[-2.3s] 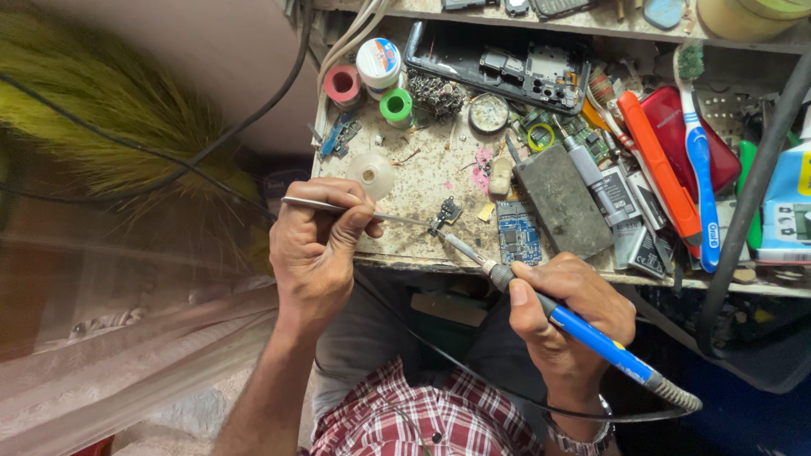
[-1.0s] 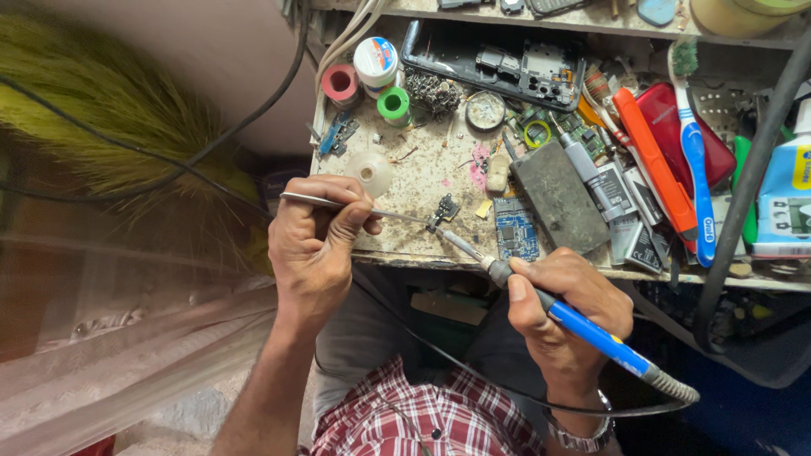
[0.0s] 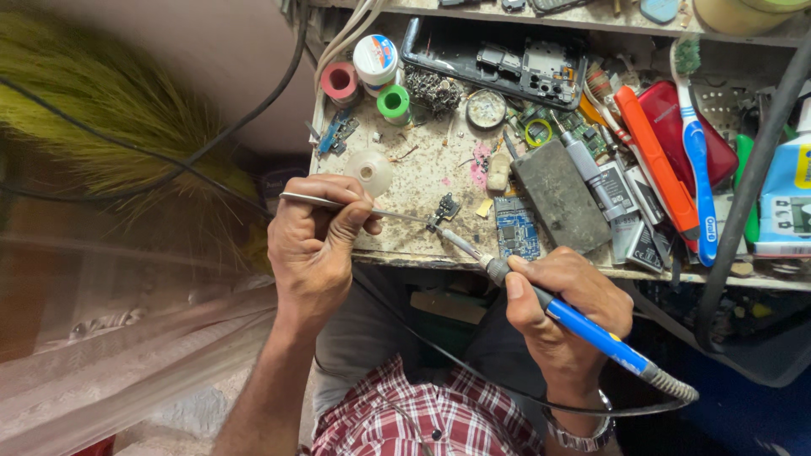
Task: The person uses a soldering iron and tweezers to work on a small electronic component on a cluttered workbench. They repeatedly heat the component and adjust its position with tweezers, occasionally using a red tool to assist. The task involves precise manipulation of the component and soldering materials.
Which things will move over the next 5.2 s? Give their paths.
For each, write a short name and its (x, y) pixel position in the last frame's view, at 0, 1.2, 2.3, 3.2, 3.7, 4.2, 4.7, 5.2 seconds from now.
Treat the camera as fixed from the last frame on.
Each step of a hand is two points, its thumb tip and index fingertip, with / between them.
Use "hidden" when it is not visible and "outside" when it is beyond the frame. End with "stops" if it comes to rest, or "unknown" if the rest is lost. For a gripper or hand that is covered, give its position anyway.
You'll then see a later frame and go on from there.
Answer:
blue soldering iron: (564, 314) (565, 314) (601, 316) stops
right hand: (511, 272)/(520, 266) (512, 272)/(520, 266) (555, 277)/(568, 262) (548, 270)/(559, 267) stops

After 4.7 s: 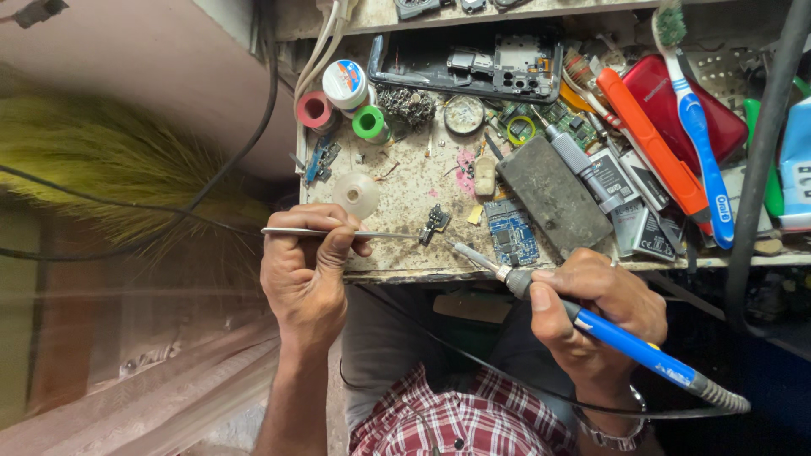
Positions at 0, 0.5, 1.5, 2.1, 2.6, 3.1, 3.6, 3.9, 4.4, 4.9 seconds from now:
blue soldering iron: (597, 328) (597, 327) (587, 329) (580, 324) (571, 324) (568, 325) (573, 322) (575, 324) (566, 329) (565, 328)
right hand: (534, 280)/(549, 276) (534, 281)/(548, 277) (523, 285)/(538, 281) (519, 276)/(539, 286) (512, 277)/(528, 283) (507, 277)/(525, 280) (515, 276)/(531, 283) (516, 279)/(533, 288) (506, 286)/(525, 291) (505, 285)/(522, 286)

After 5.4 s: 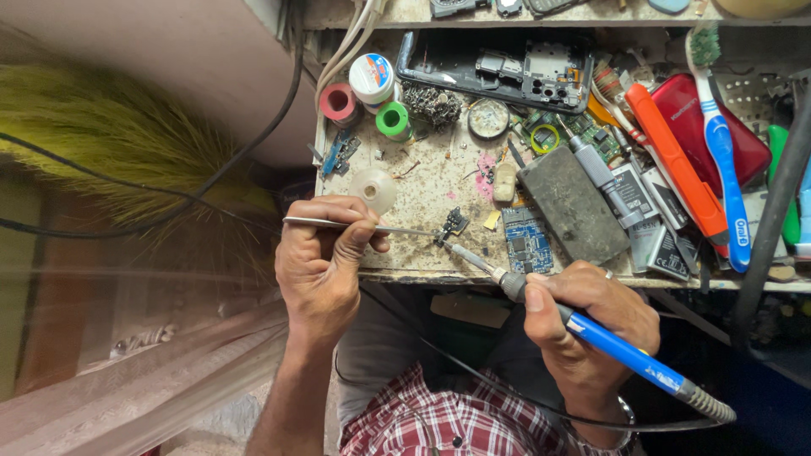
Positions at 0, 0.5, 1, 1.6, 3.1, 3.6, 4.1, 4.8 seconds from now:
blue soldering iron: (585, 328) (585, 327) (583, 329) (583, 326) hidden (596, 316) (607, 332) (605, 327)
metal tweezers: (359, 225) (359, 226) (358, 226) (361, 226) (360, 219) (354, 210) (366, 220) (365, 220)
left hand: (367, 225)/(352, 218) (367, 224)/(353, 217) (366, 225)/(351, 218) (367, 224)/(352, 217) (351, 211)/(353, 213) (366, 206)/(359, 202) (377, 215)/(365, 210) (372, 218)/(361, 213)

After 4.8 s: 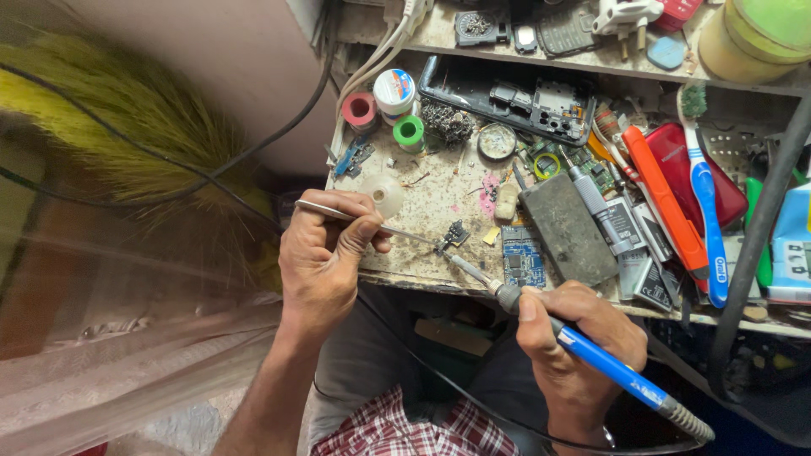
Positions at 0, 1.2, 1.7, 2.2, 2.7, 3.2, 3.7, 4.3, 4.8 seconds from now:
blue soldering iron: (575, 343) (572, 344) (580, 346) (589, 337) (585, 336) (586, 339) (579, 317) (469, 245) (460, 256)
metal tweezers: (365, 222) (366, 224) (367, 222) (373, 220) (373, 219) (374, 220) (354, 222) (315, 280) (334, 253)
small black circuit board: (454, 236) (454, 236) (454, 236) (454, 236) (454, 236) (454, 236) (454, 236) (441, 248) (428, 253)
left hand: (372, 220)/(362, 215) (373, 222)/(362, 216) (375, 221)/(363, 215) (383, 218)/(366, 211) (383, 220)/(367, 213) (382, 221)/(367, 212) (354, 226)/(338, 213) (325, 274)/(310, 268) (333, 247)/(330, 242)
right hand: (525, 296)/(535, 301) (523, 296)/(533, 302) (533, 298)/(543, 306) (543, 295)/(551, 289) (540, 289)/(550, 295) (540, 292)/(551, 296) (544, 326)/(566, 278) (468, 265)/(448, 251) (436, 269)/(432, 262)

